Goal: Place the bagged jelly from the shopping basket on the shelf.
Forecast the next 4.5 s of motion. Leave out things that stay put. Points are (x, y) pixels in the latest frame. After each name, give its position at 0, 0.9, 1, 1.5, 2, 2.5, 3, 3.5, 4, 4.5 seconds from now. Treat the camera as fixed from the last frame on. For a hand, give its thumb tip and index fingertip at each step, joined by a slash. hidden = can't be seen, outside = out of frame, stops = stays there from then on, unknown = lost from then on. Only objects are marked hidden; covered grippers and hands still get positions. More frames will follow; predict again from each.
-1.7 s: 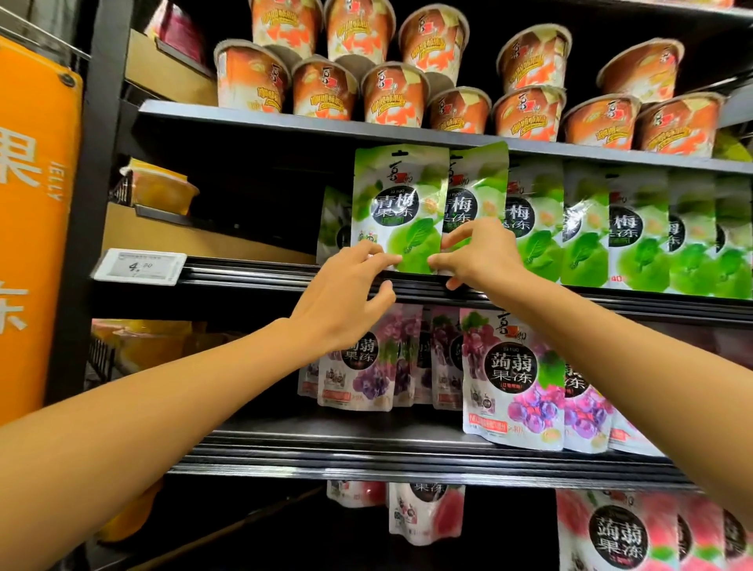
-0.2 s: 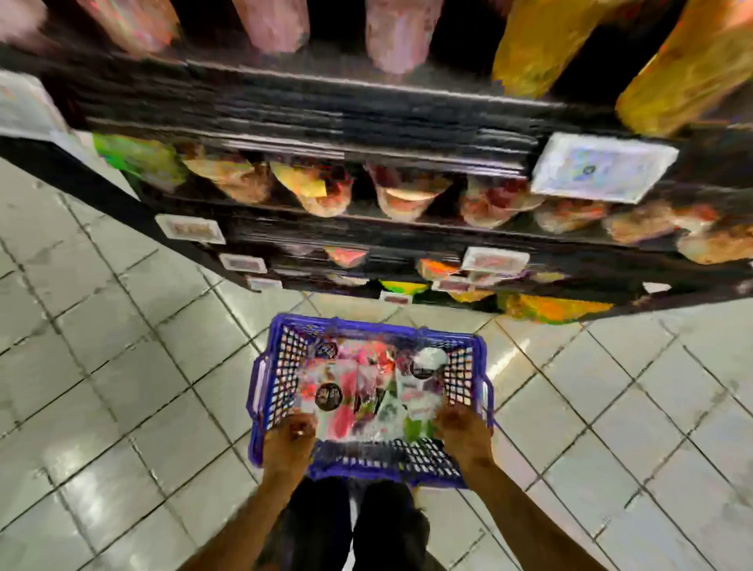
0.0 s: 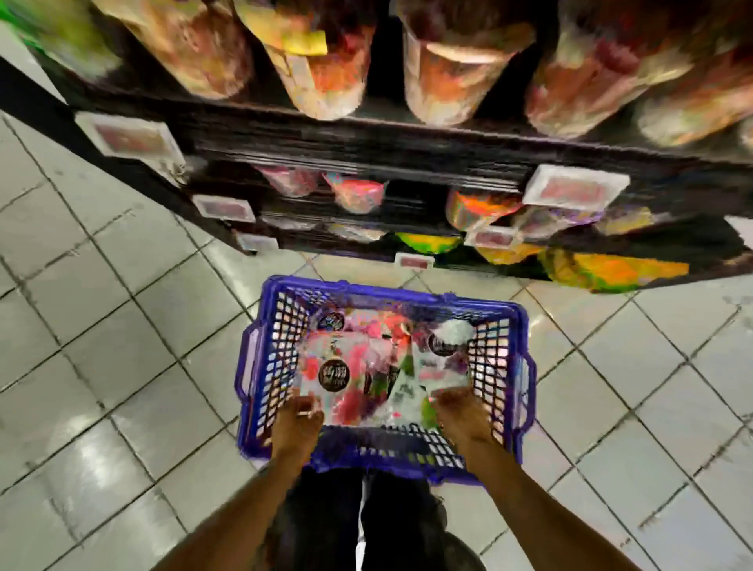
pink peach jelly pouch: (335, 377) (299, 394) (292, 389) (310, 363) (311, 376) (304, 388) (294, 363) hidden hidden hidden
pink peach jelly pouch: hidden hidden hidden (395, 407) (390, 403) (406, 373) (577, 386) hidden hidden hidden
left hand: (321, 414)/(314, 405) (311, 405)/(298, 411) (305, 403)/(288, 397) (318, 388)/(310, 393) (321, 399)/(315, 407) (315, 407)/(304, 408) (312, 406)/(292, 396) unknown
right hand: (437, 406)/(434, 401) (401, 387)/(395, 385) (406, 395)/(399, 394) (391, 350)/(396, 366) (385, 362)/(382, 385) (410, 397)/(407, 391) (571, 425)/(589, 419) unknown

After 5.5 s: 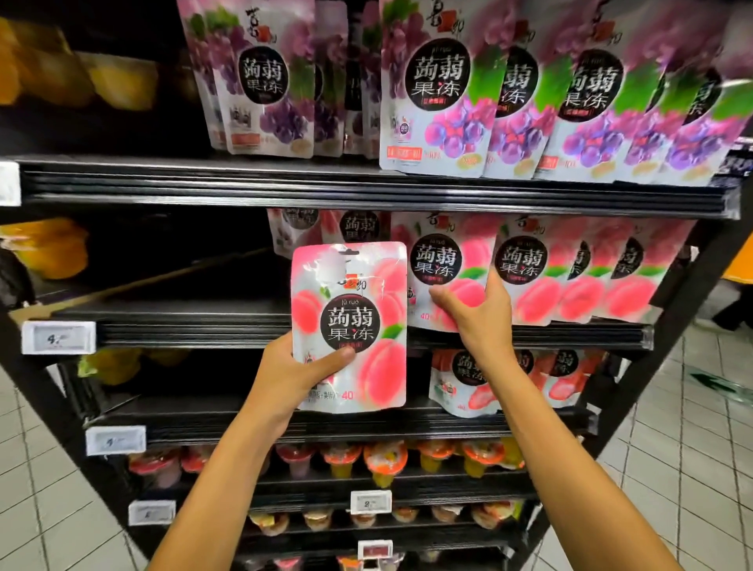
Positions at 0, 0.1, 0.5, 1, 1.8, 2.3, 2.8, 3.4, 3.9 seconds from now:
pink peach jelly pouch: (349, 327) (352, 328) (355, 333) (344, 337) (351, 342) (368, 340) (402, 293) (395, 267) (412, 266)
pink peach jelly pouch: (441, 268) (440, 269) (439, 265) (433, 264) (462, 263) (464, 264) (480, 266) stops
left hand: (356, 354)/(344, 335) (355, 355)/(347, 337) (361, 359)/(351, 343) (353, 366)/(341, 345) (356, 373)/(348, 357) (374, 371)/(364, 358) (381, 308)/(356, 282) (394, 338)/(391, 299) (413, 343)/(412, 310)
right hand: (428, 285)/(462, 261) (429, 303)/(454, 281) (438, 308)/(456, 297) (465, 316)/(464, 304) (496, 304)/(505, 301) (499, 309)/(507, 304) (411, 322)/(417, 306) (415, 298)/(423, 285) (450, 311)/(453, 294)

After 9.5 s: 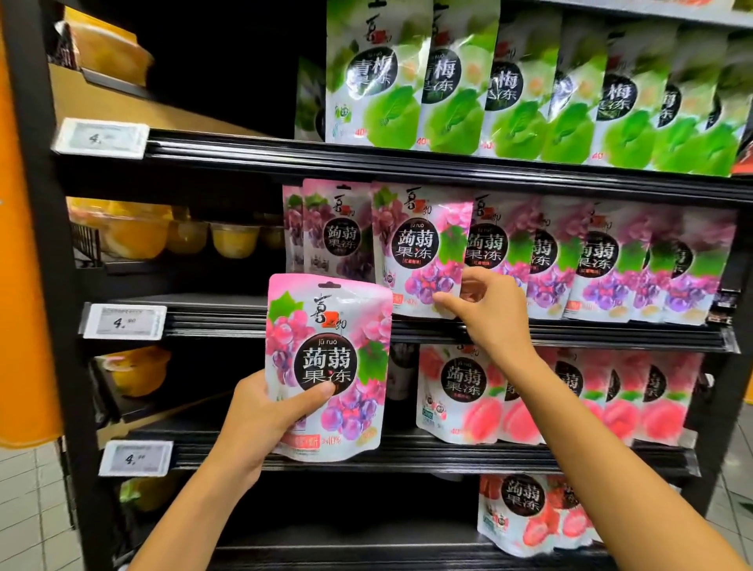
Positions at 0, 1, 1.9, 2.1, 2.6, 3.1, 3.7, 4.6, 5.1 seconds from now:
purple grape jelly pouch: (328, 367) (358, 325) (358, 246) (360, 247) (307, 221) stops
purple grape jelly pouch: (420, 250) (437, 246) stops
left hand: (338, 395)/(322, 369) (354, 333)/(349, 324) (363, 320)/(360, 284) (366, 321)/(361, 284) (380, 333)/(379, 298) outside outside outside outside
right hand: (431, 292)/(449, 293) (396, 315)/(395, 326) (382, 278)/(392, 273) (407, 285)/(406, 273) (426, 301)/(424, 291) outside outside outside outside

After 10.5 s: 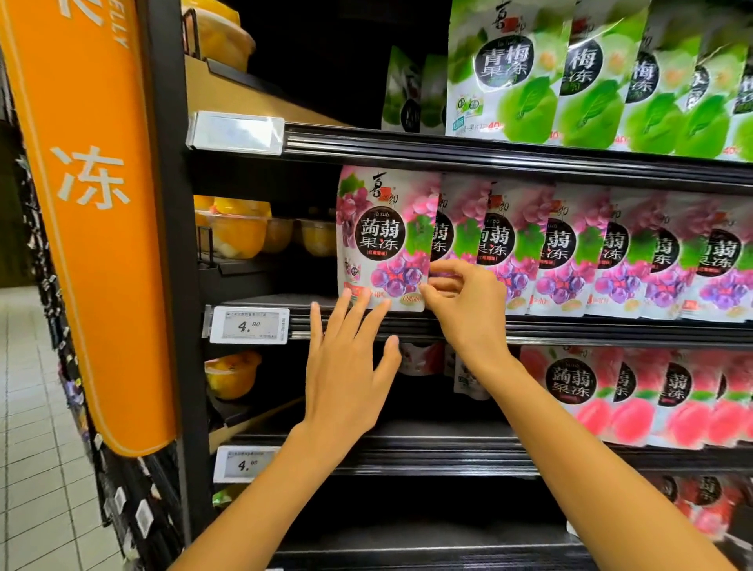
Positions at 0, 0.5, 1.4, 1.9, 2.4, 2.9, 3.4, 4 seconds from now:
left hand: (394, 332)/(386, 295) (401, 342)/(394, 300) outside outside outside outside outside outside
right hand: (424, 285)/(425, 267) (441, 305)/(444, 289) outside outside outside outside outside outside

